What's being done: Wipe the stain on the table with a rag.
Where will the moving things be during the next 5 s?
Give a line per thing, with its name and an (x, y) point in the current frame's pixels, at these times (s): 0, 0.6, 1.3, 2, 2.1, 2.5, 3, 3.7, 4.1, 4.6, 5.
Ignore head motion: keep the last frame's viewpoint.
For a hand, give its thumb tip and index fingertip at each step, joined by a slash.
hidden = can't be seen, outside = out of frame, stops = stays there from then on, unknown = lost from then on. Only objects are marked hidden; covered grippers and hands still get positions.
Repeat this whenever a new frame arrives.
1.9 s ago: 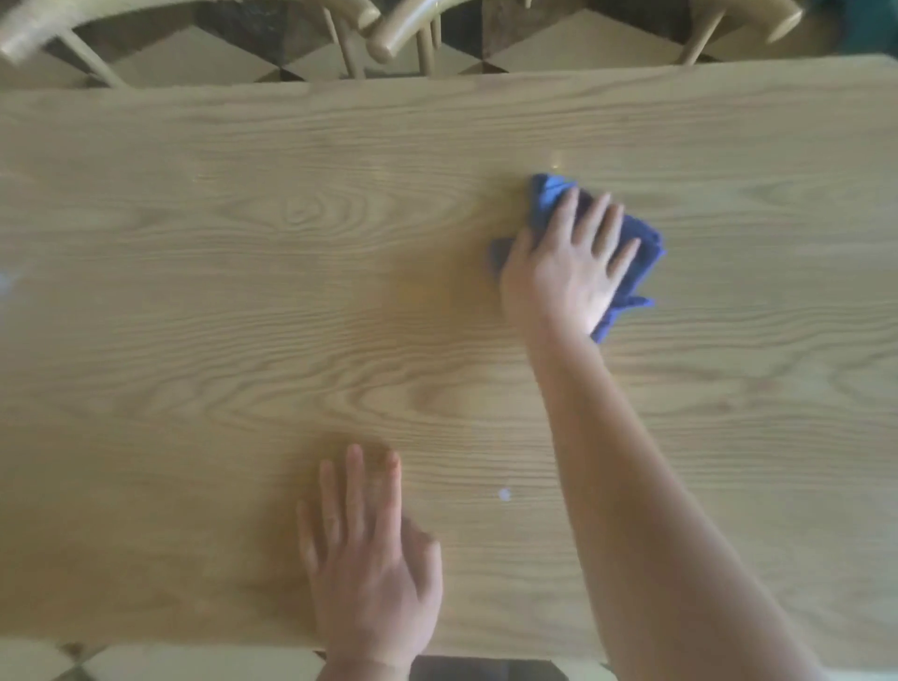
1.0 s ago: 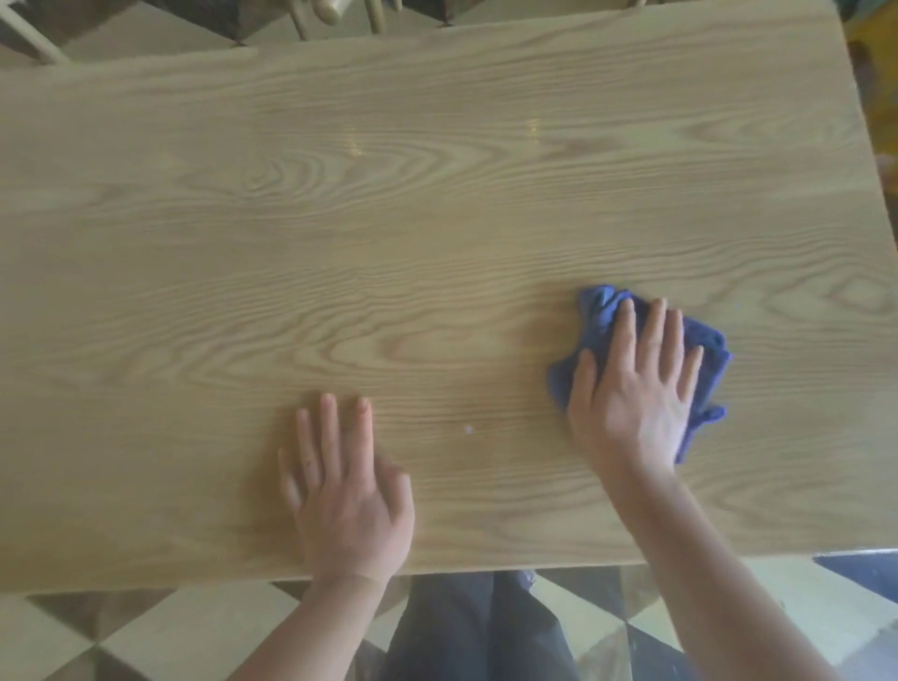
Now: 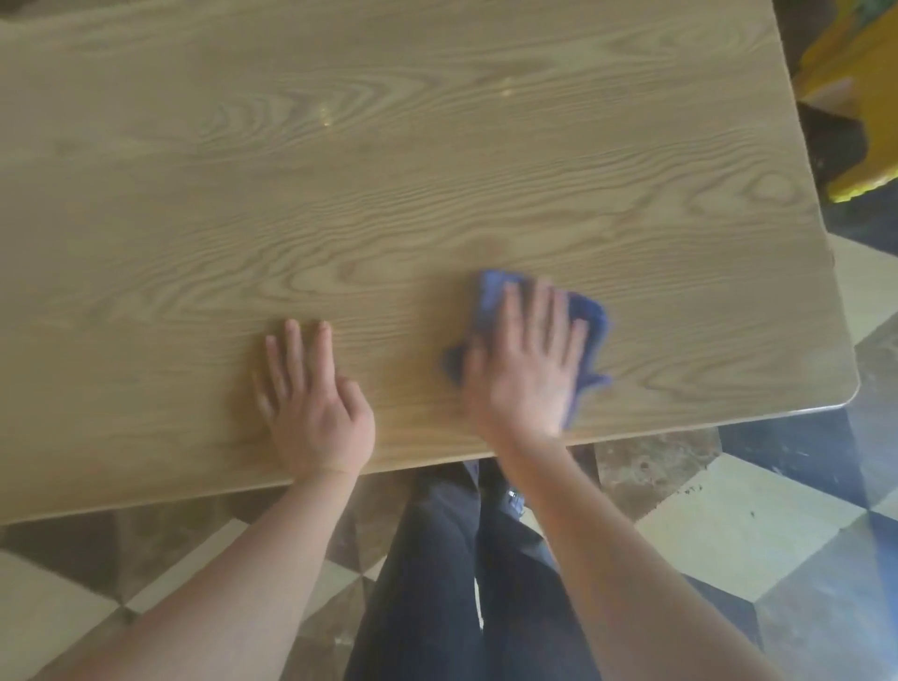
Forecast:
blue rag: (533, 341) (605, 402) (382, 427) (95, 435) (59, 432) outside outside outside outside outside outside
left hand: (337, 383)/(315, 328) (329, 485)/(314, 431) (221, 540)/(229, 467) outside outside outside outside outside outside stops
right hand: (481, 343)/(518, 291) (560, 419)/(566, 363) (333, 445)/(343, 393) (44, 469)/(55, 423) (7, 470)/(15, 422) outside outside/(1, 396) outside outside outside outside

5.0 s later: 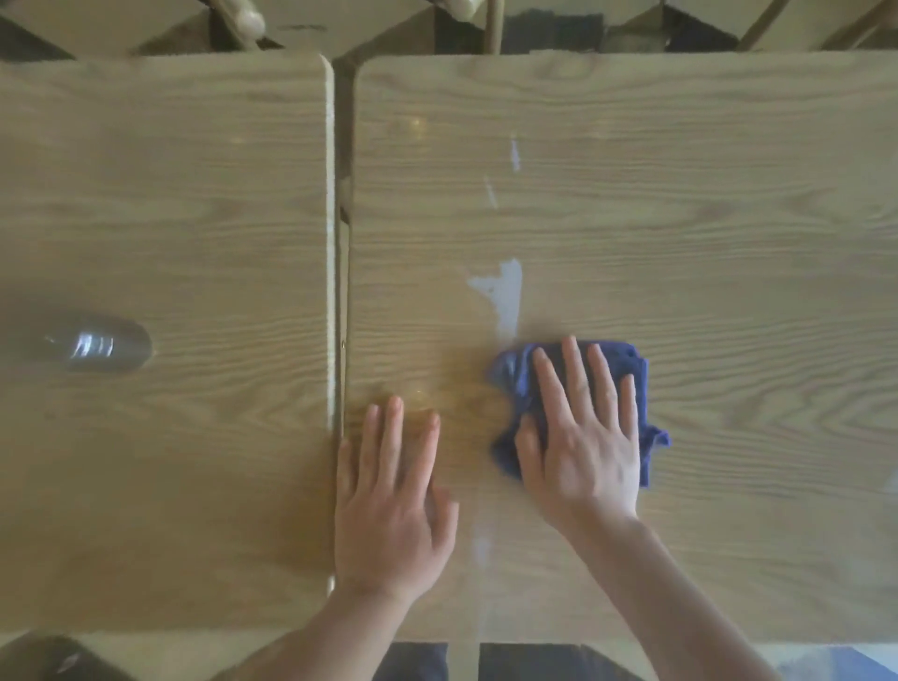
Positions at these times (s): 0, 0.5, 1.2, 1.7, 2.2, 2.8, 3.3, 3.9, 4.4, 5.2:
blue rag: (578, 410) (558, 99) (651, 574) (363, 584) (685, 454) (690, 233) (457, 185) (626, 84) (464, 190) (745, 598)
left hand: (432, 487)/(427, 415) (431, 489)/(427, 416) (433, 485)/(425, 415) (274, 565)/(267, 501) (379, 540)/(362, 471) (466, 467)/(391, 380) (474, 463)/(408, 348) (466, 478)/(454, 334) (469, 473)/(455, 336) (610, 615)/(574, 511)
right hand: (533, 421)/(543, 356) (521, 100)/(531, 48) (603, 556)/(634, 492) (319, 572)/(328, 502) (630, 421)/(682, 383) (638, 237)/(657, 185) (407, 217)/(417, 159) (577, 92)/(583, 46) (421, 225)/(404, 174) (654, 574)/(673, 509)

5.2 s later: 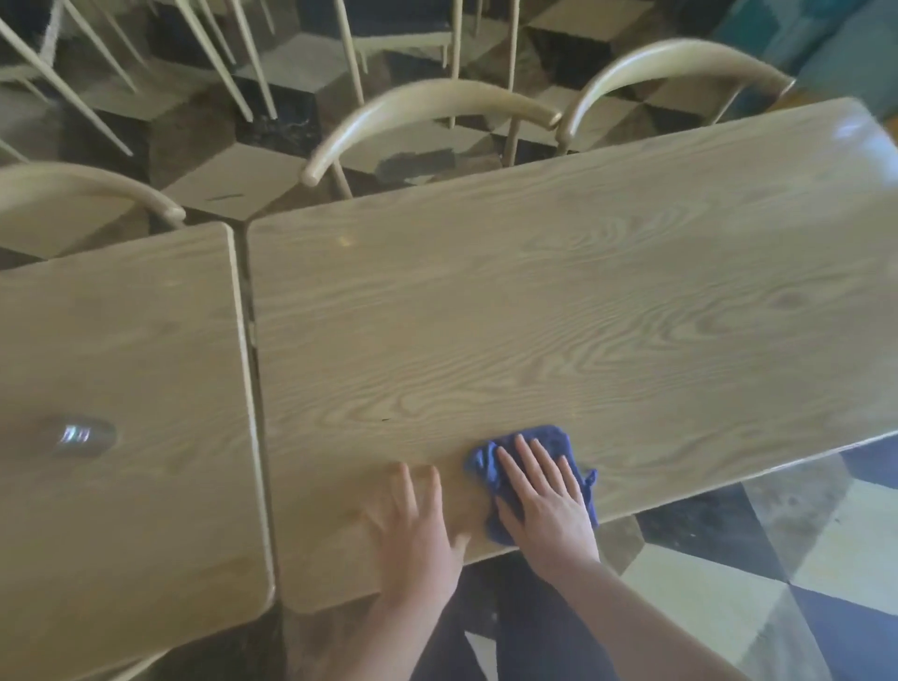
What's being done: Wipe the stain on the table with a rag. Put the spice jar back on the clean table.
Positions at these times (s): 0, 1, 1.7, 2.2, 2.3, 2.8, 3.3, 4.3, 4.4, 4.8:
blue rag: (533, 480) outside outside stops
left hand: (472, 533)/(434, 467) (896, 408)/(854, 343) outside/(865, 333) (728, 493)/(699, 439) (690, 515)/(650, 464) outside outside outside outside outside
right hand: (502, 499)/(505, 451) outside outside (842, 492)/(817, 446) (819, 507)/(780, 456) (595, 593)/(569, 568) outside (51, 504)/(95, 447) (17, 487)/(80, 422) outside/(55, 423)

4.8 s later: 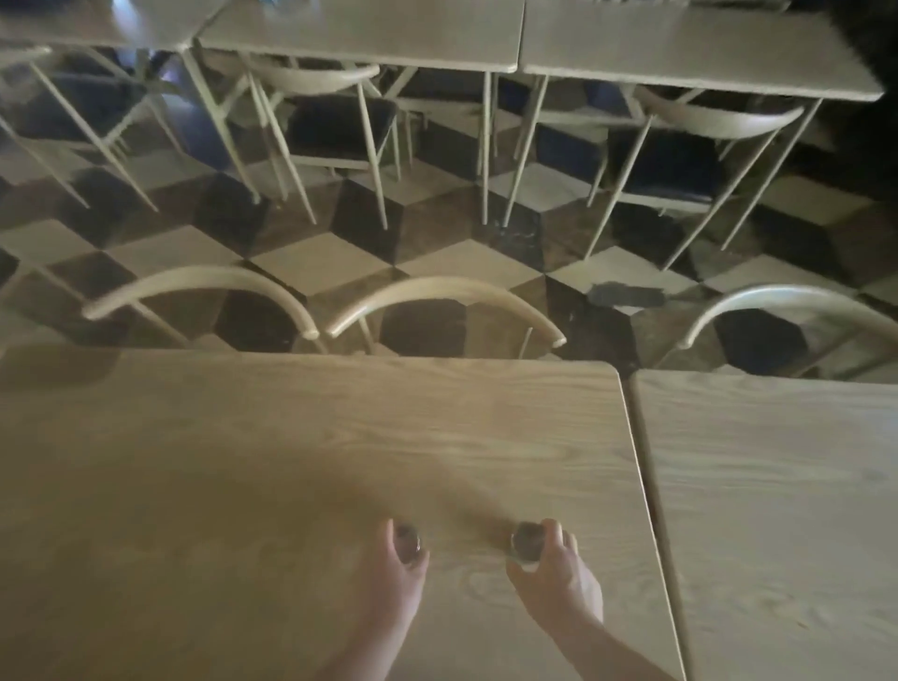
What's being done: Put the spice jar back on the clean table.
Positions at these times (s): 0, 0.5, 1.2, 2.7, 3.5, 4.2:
slim spice jar with metal lid: (406, 542) (466, 572) outside outside outside outside
wide spice jar with metal lid: (528, 543) (589, 599) outside outside outside outside
left hand: (427, 554)/(402, 537) (480, 582)/(464, 567) outside outside outside outside
right hand: (507, 554)/(536, 533) (578, 606)/(606, 608) outside outside outside outside

